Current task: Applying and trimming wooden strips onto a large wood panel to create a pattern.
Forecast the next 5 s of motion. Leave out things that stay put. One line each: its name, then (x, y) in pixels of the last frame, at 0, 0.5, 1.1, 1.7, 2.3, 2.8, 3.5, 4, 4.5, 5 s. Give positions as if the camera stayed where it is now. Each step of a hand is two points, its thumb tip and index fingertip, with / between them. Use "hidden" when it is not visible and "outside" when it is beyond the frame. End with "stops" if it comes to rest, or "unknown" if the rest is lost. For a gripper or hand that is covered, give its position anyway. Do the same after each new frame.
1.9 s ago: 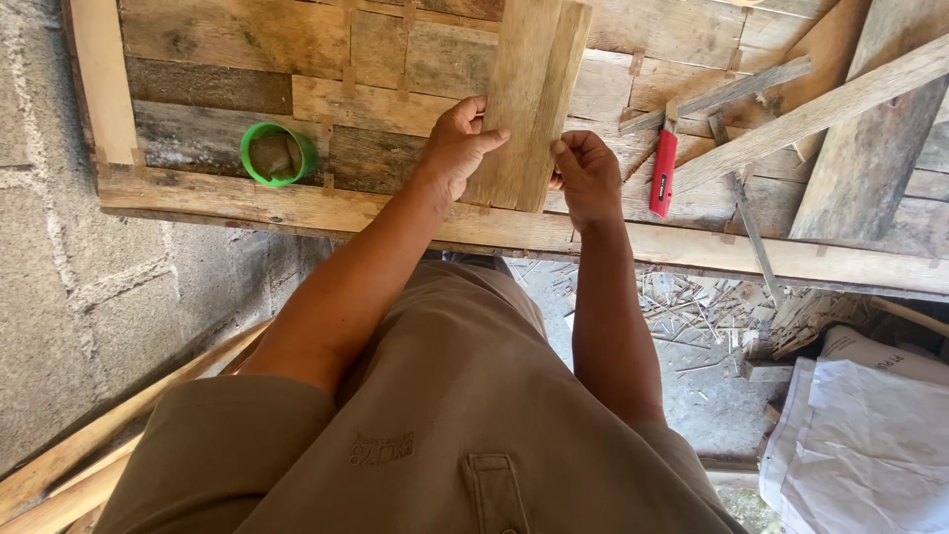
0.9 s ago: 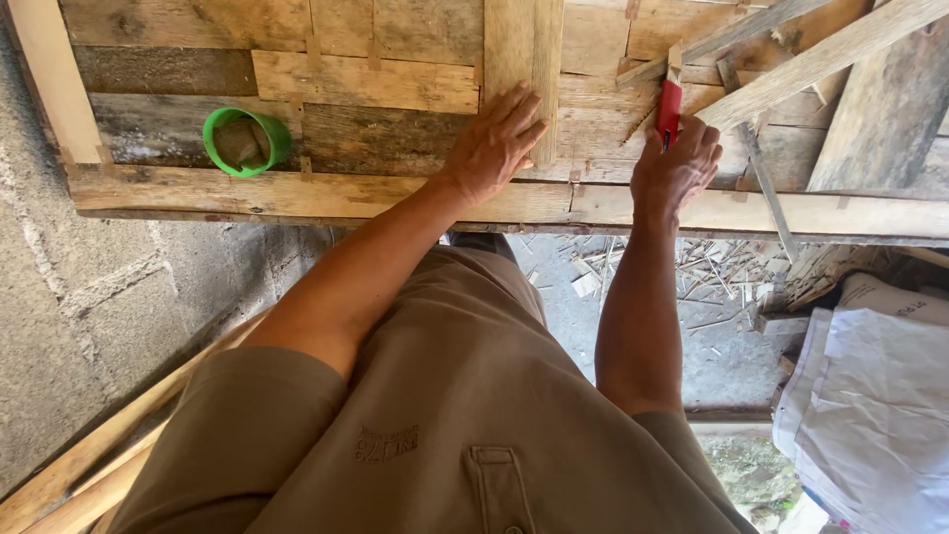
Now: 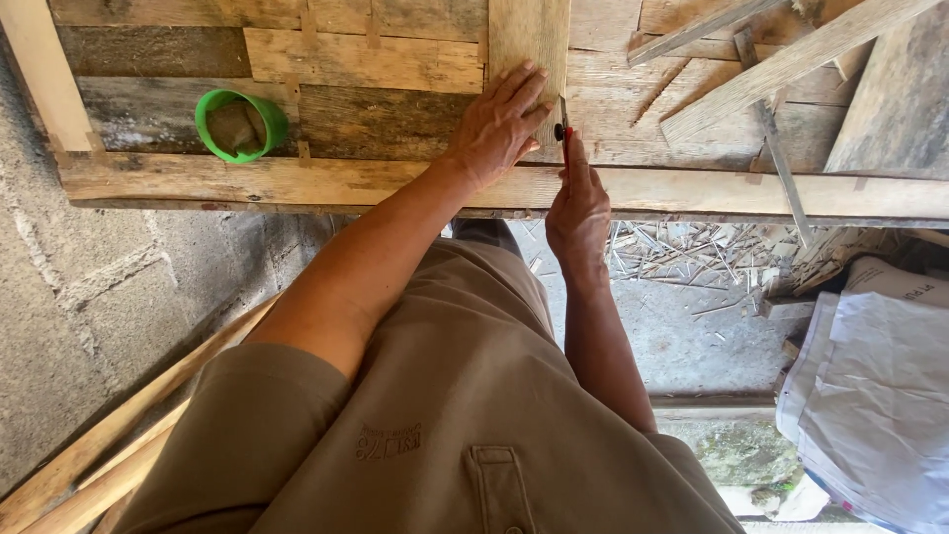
red utility knife: (566, 142) (560, 145) (566, 179) outside outside (567, 5) (566, 35) (564, 63) (559, 91) (559, 146)
right hand: (571, 172)/(578, 130) (563, 186)/(568, 134) (580, 208)/(577, 160) (580, 24)/outside (577, 19)/outside (576, 50)/outside (576, 77)/(578, 15) (573, 107)/(574, 46) (570, 135)/(570, 77) (567, 184)/(568, 138)

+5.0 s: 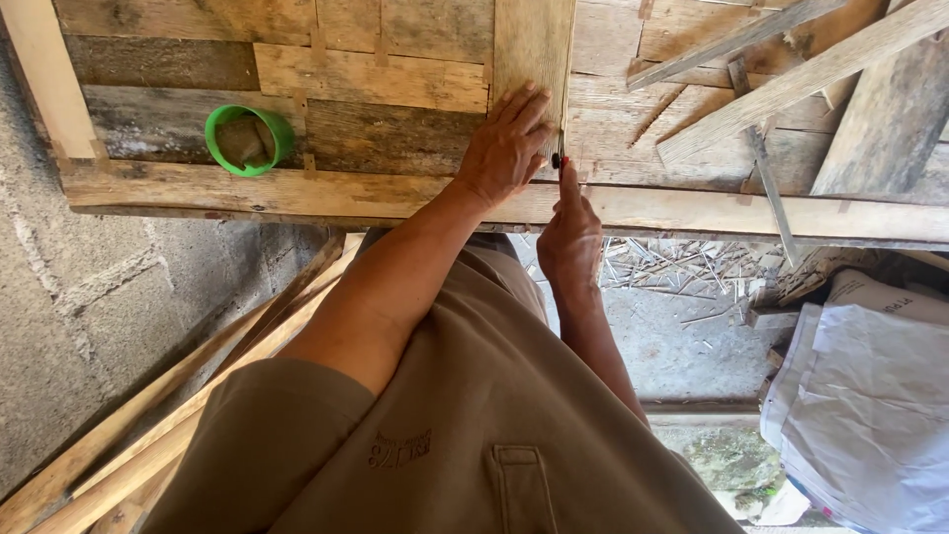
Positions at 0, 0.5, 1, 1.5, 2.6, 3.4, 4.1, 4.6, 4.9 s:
red utility knife: (564, 172) (601, 196) (669, 182) (579, 19) (567, 100) (656, 89) (574, 55) (570, 65) (566, 73)
right hand: (568, 207)/(571, 162) (591, 226)/(610, 188) (636, 206)/(689, 171) (587, 53)/(597, 6) (564, 131)/(573, 81) (641, 138)/(661, 63) (582, 83)/(589, 42) (555, 102)/(579, 50) (550, 114)/(574, 59)

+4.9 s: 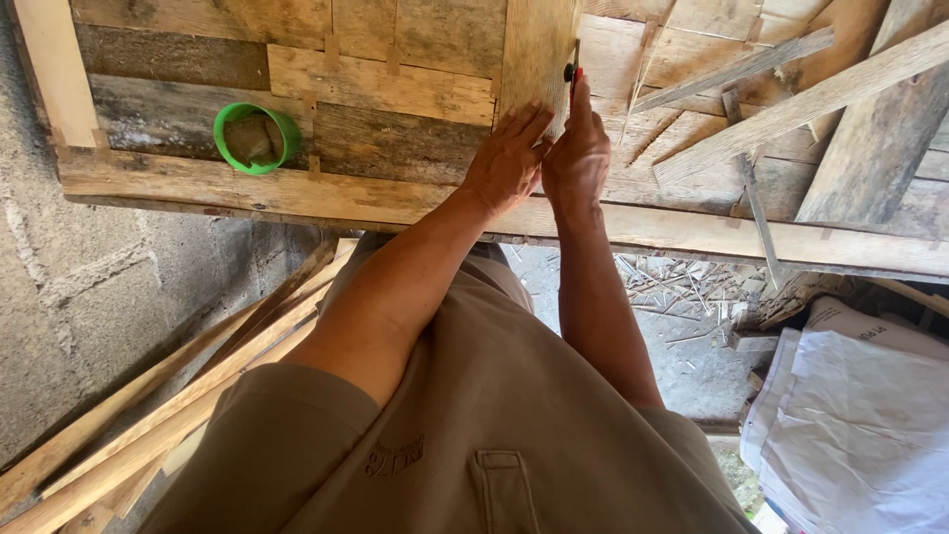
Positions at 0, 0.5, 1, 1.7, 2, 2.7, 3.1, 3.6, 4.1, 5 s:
wide pale wood veneer strip: (537, 74) (536, 76) (541, 49) (540, 81) (539, 75) (546, 65) (543, 72) (542, 71) (503, 48) outside
red utility knife: (575, 88) (638, 129) (604, 72) (582, 59) (574, 79) (672, 129) (686, 117) stops
left hand: (544, 167)/(551, 137) (542, 177)/(549, 142) (552, 92)/(563, 82) (529, 63)/(568, 28) (533, 60)/(564, 30) (512, 58)/(558, 20) (504, 120)/(492, 97) (507, 117)/(492, 102) (493, 98)/(482, 90) outside
right hand: (557, 127)/(584, 75) (622, 161)/(648, 114) (612, 95)/(621, 59) (589, 78)/(593, 35) (576, 103)/(584, 45) (643, 171)/(680, 113) (576, 152)/(584, 133) (566, 140)/(571, 136) (561, 118)/(563, 102) outside

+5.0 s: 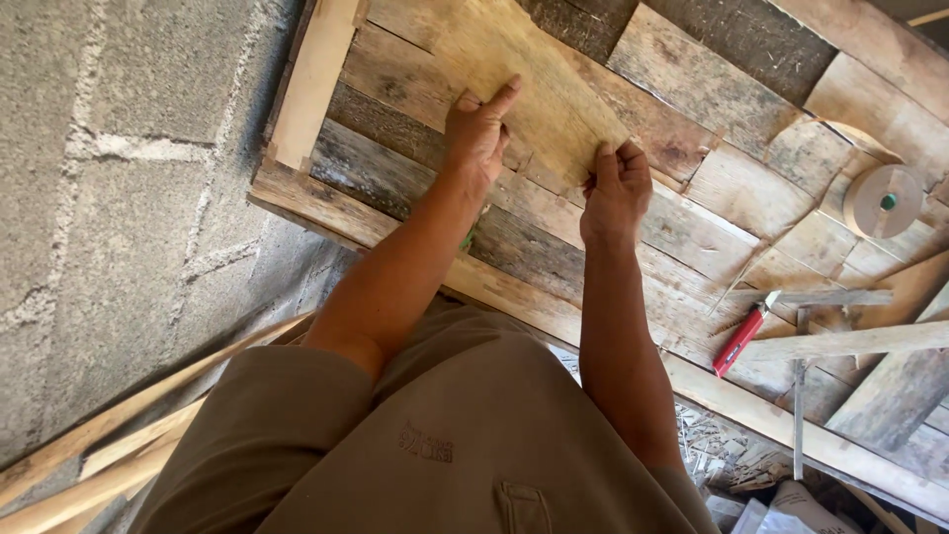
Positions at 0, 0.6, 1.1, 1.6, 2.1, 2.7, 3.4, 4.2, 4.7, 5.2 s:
wide pale wood veneer strip: (537, 89) outside outside outside outside stops
left hand: (516, 82)/(496, 91) outside outside outside outside outside outside outside (515, 27)/outside (514, 29)/outside
right hand: (609, 143)/(607, 148) outside outside outside outside outside outside (601, 183)/(602, 174) (597, 220)/(600, 213) (599, 218)/(601, 211)

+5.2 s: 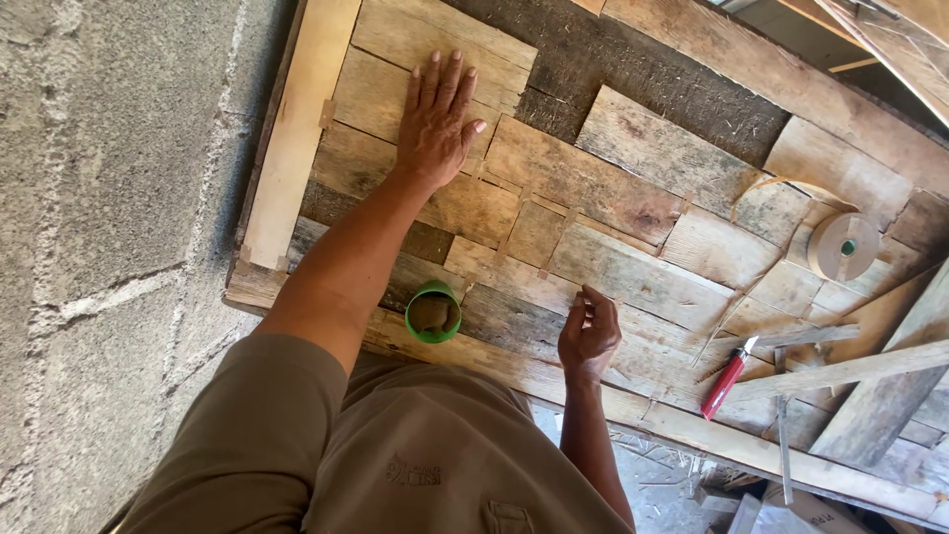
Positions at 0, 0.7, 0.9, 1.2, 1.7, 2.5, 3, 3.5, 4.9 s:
wide pale wood veneer strip: (448, 44) (448, 44) (448, 44) (448, 44) (448, 44) (436, 36) (457, 11) (643, 201) (660, 289)
red utility knife: (725, 383) (725, 383) (725, 383) (725, 383) (725, 383) (725, 383) (725, 383) (725, 383) (741, 396)
left hand: (485, 120)/(471, 64) (486, 120)/(471, 65) (486, 119)/(472, 64) (490, 117)/(474, 61) (488, 116)/(472, 57) (488, 116)/(472, 61) (491, 113)/(461, 53) (489, 133)/(485, 79) (649, 341)/(682, 310)
right hand: (583, 298)/(584, 290) (585, 294)/(586, 283) (588, 277)/(590, 269) (582, 172)/(582, 160) (526, 59)/(519, 32) (497, 46)/(500, 4) (541, 21)/(532, 33) (648, 259)/(648, 252) (709, 381)/(723, 385)

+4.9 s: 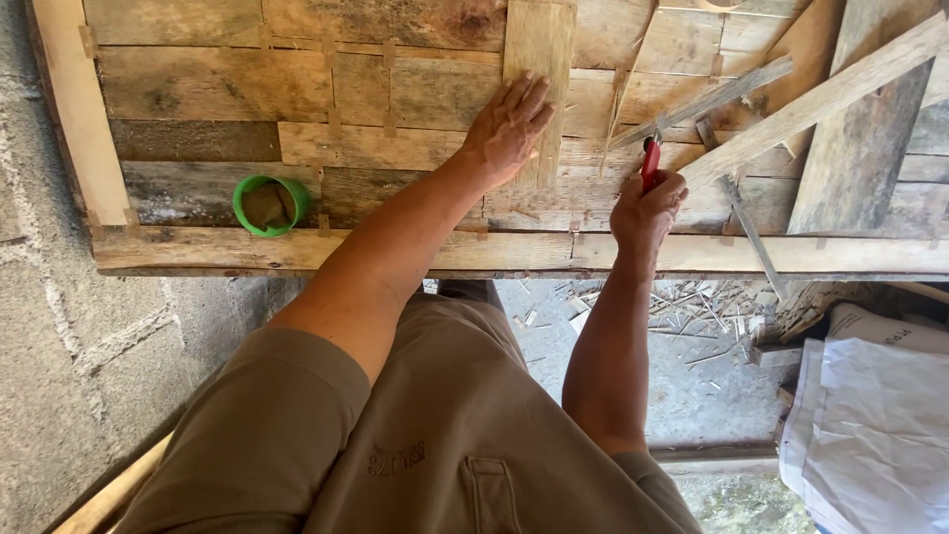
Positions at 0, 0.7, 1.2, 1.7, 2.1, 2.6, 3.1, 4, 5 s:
red utility knife: (649, 163) (572, 56) (575, 52) (576, 52) (573, 47) (575, 55) (576, 74) (570, 110) (569, 144)
left hand: (537, 154)/(555, 99) (539, 169)/(545, 104) (541, 165)/(550, 107) (542, 164)/(549, 107) (545, 171)/(549, 97) (544, 171)/(549, 102) (543, 170)/(549, 102) (541, 166)/(548, 104) (546, 172)/(548, 103)
right hand: (635, 175)/(657, 173) (564, 91)/(578, 53) (555, 100)/(576, 53) (551, 104)/(576, 55) (573, 99)/(577, 50) (580, 97)/(574, 59) (579, 104)/(576, 63) (565, 134)/(571, 102) (562, 169)/(566, 135)

